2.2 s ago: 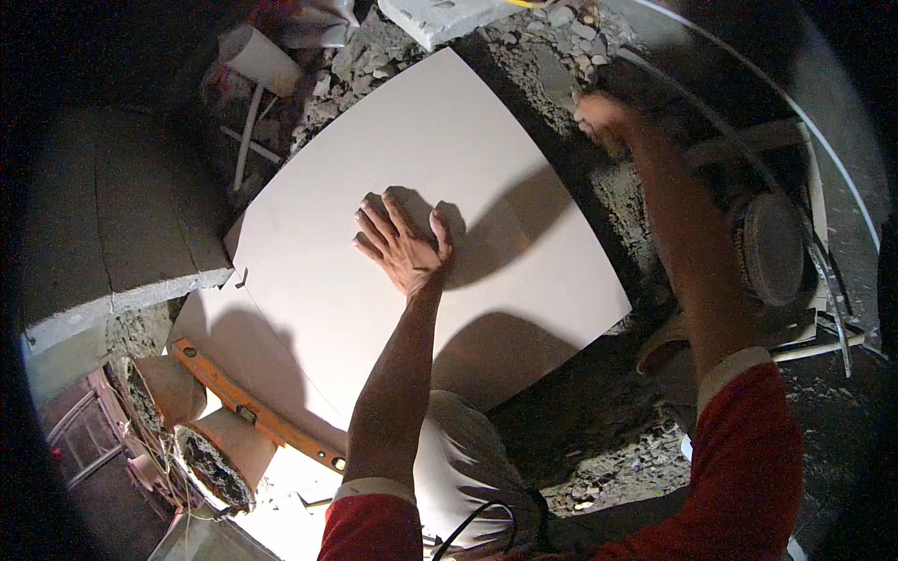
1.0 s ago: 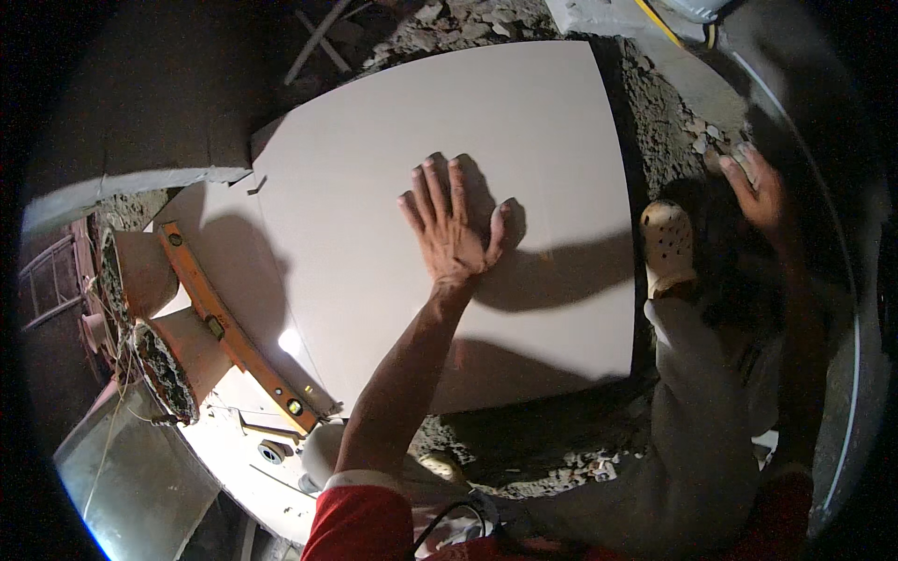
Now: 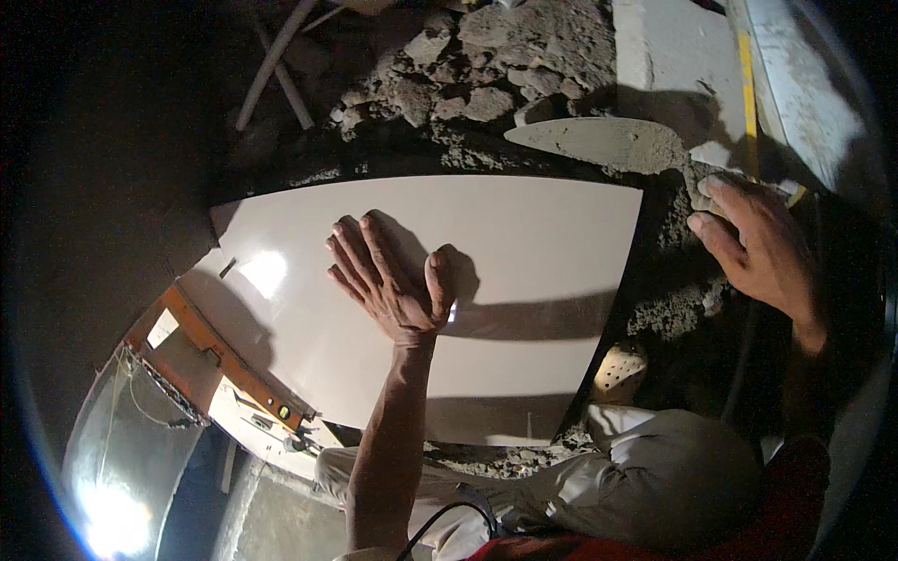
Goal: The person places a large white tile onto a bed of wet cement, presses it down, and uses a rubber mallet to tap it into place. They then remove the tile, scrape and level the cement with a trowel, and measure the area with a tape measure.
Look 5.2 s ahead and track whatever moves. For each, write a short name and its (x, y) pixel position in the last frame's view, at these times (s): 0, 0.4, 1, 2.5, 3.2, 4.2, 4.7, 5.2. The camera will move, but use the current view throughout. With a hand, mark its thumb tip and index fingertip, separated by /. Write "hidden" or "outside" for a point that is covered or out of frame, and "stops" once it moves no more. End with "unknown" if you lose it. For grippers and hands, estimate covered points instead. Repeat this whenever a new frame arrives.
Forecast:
pointed steel trowel with wooden handle: (638, 146) (581, 110) (572, 120) (714, 198) (704, 211) (726, 203) (707, 202) (678, 190)
right hand: (702, 226)/(708, 185) (655, 165)/(660, 134) (639, 152)/(659, 130) (736, 291)/(741, 257) (727, 308)/(733, 265) (752, 296)/(758, 257) (741, 284)/(738, 247) (718, 275)/(713, 231)

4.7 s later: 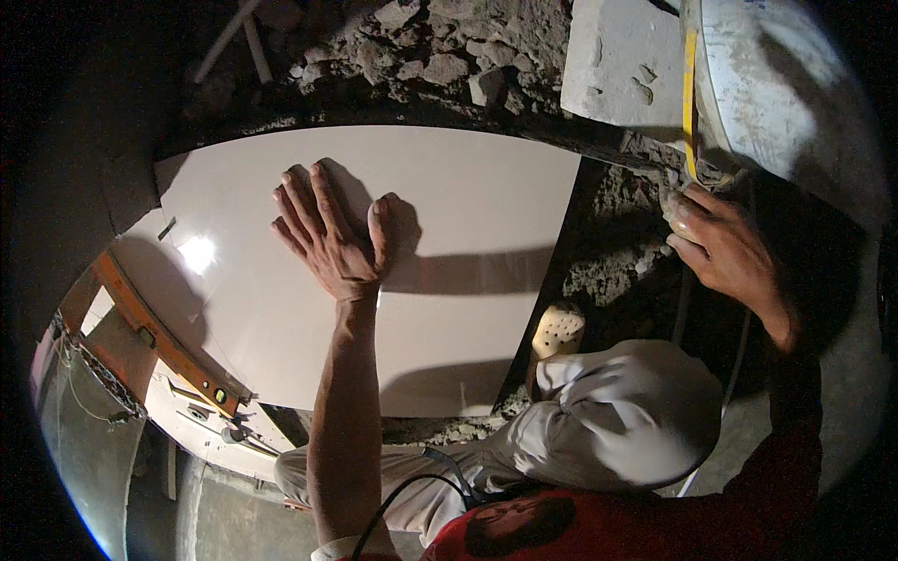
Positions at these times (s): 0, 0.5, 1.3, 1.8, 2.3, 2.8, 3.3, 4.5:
pointed steel trowel with wooden handle: (643, 168) (616, 156) (562, 142) (468, 98) (448, 46) (418, 4) outside (261, 95)
left hand: (380, 202)/(314, 166) (380, 203)/(315, 166) (384, 204)/(315, 168) (386, 202)/(317, 166) (380, 203)/(317, 166) (389, 203)/(324, 165) (391, 204)/(329, 163) (398, 200)/(332, 161)
right hand: (676, 240)/(672, 208) (654, 231)/(648, 193) (604, 218)/(601, 177) (523, 182)/(524, 143) (507, 99)/(498, 44) (497, 65)/(491, 8) (373, 31)/outside (309, 145)/(315, 100)

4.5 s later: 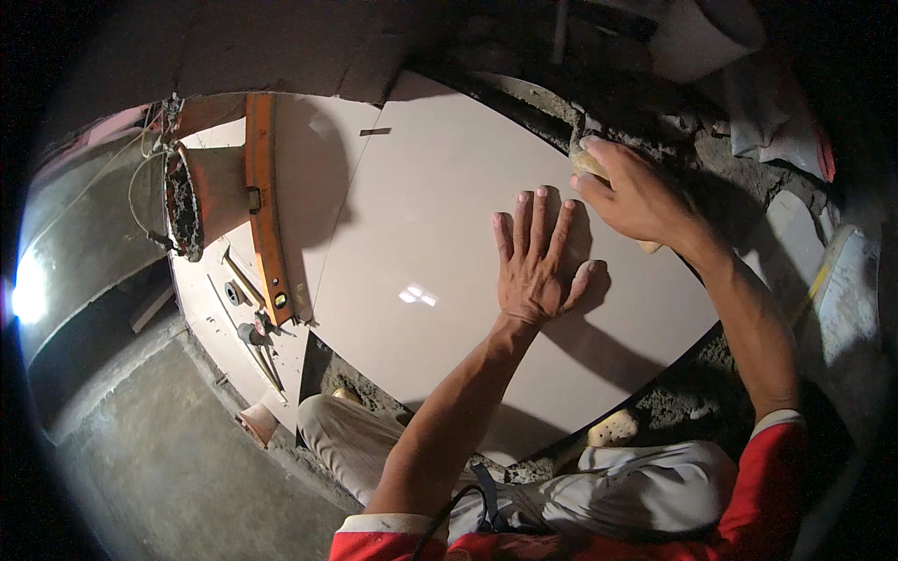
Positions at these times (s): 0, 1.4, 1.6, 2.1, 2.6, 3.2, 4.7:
pointed steel trowel with wooden handle: (558, 109) (502, 88) (523, 89) (538, 125) (522, 116) (491, 93) (535, 114)
right hand: (577, 183)/(589, 148) (513, 117)/(531, 114) (543, 156)/(556, 133) (552, 198)/(568, 165) (539, 182)/(551, 158) (505, 154)/(527, 144) (538, 176)/(562, 169)

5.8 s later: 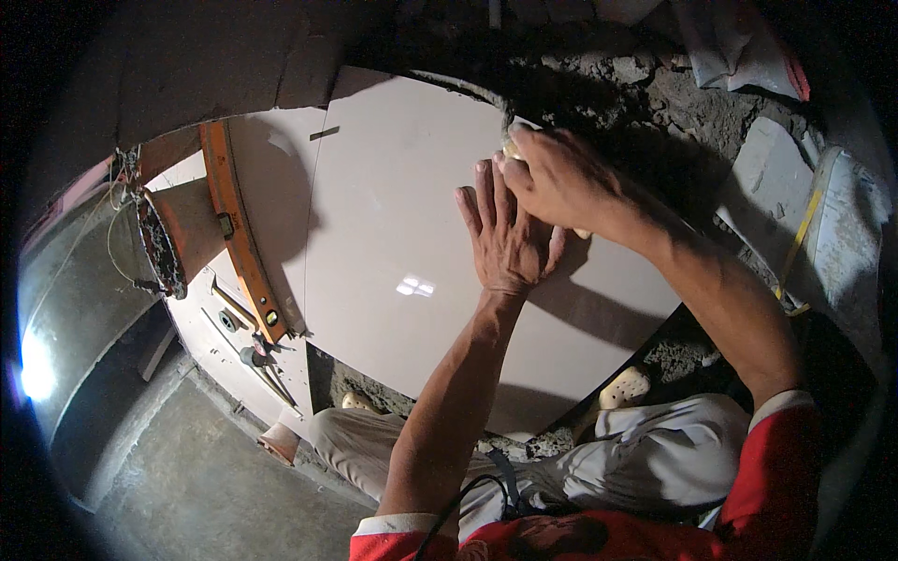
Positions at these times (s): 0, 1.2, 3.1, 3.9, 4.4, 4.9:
pointed steel trowel with wooden handle: (491, 98) (606, 161) (603, 129) (517, 114) (452, 55) (599, 75)
right hand: (504, 161)/(522, 154) (625, 248)/(632, 215) (631, 217)/(634, 175) (542, 178)/(541, 148) (466, 58)/(479, 79) (618, 149)/(616, 126)

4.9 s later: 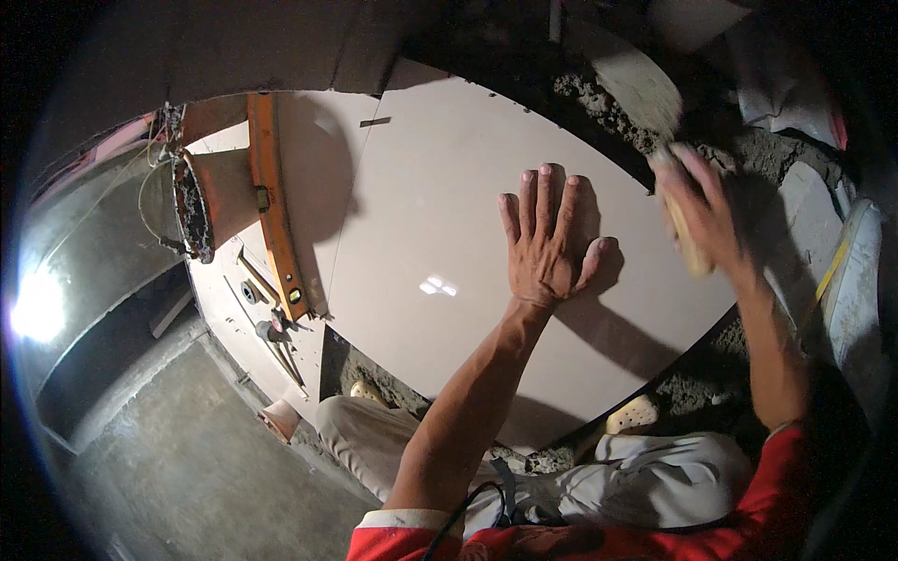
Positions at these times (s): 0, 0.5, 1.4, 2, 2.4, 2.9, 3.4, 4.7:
pointed steel trowel with wooden handle: (650, 101) (684, 173) (802, 413) (735, 272) (728, 282) (765, 313) (750, 316) (737, 208)
left hand: (599, 239)/(569, 174) (469, 79)/(409, 69) (684, 373)/(721, 354) (640, 290)/(630, 228) (640, 301)/(628, 235) (637, 302)/(623, 235) (632, 299)/(625, 236) (641, 302)/(630, 237)
right hand: (660, 177)/(660, 154) (641, 253)/(658, 224) (739, 415)/(753, 401) (720, 343)/(735, 325) (718, 352)/(735, 336) (753, 373)/(761, 359) (741, 380)/(752, 369) (740, 261)/(745, 248)

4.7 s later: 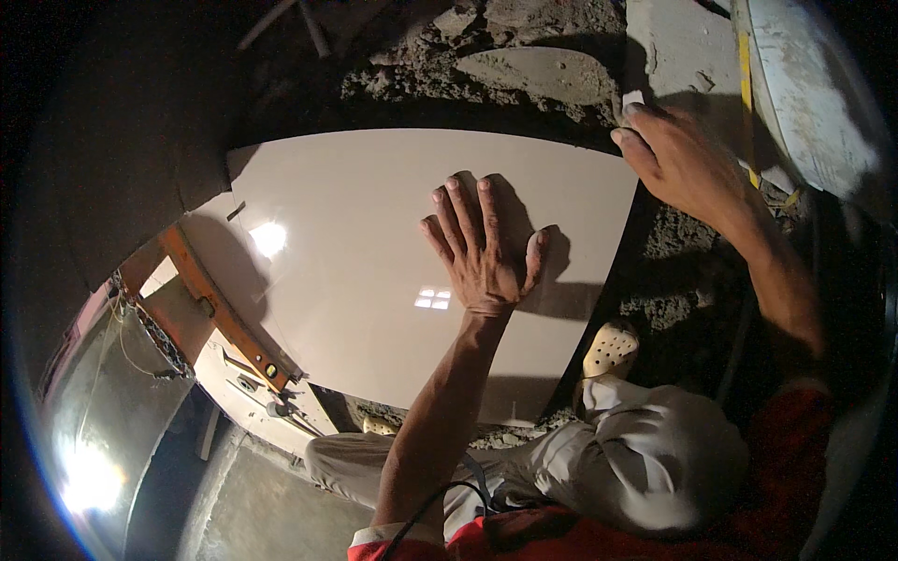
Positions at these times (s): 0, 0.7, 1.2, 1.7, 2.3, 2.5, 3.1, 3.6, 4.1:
pointed steel trowel with wooden handle: (575, 80) (570, 48) (744, 117) (751, 333) outside outside (423, 410) (471, 407) (478, 421)
left hand: (540, 235)/(481, 180) (543, 233)/(486, 178) (564, 228)/(503, 165) (442, 320)/(441, 302) (309, 354)/(311, 347) (309, 353)/(312, 347) (339, 396)/(341, 390) (344, 430)/(340, 421) (377, 408)/(379, 401)
right hand: (610, 133)/(618, 115) (602, 82)/(612, 73) (725, 147)/(742, 118) (702, 359)/(713, 344) (598, 554)/(633, 555) (555, 540)/(596, 543) (447, 443)/(457, 422) (488, 435)/(506, 418) (490, 445)/(509, 441)

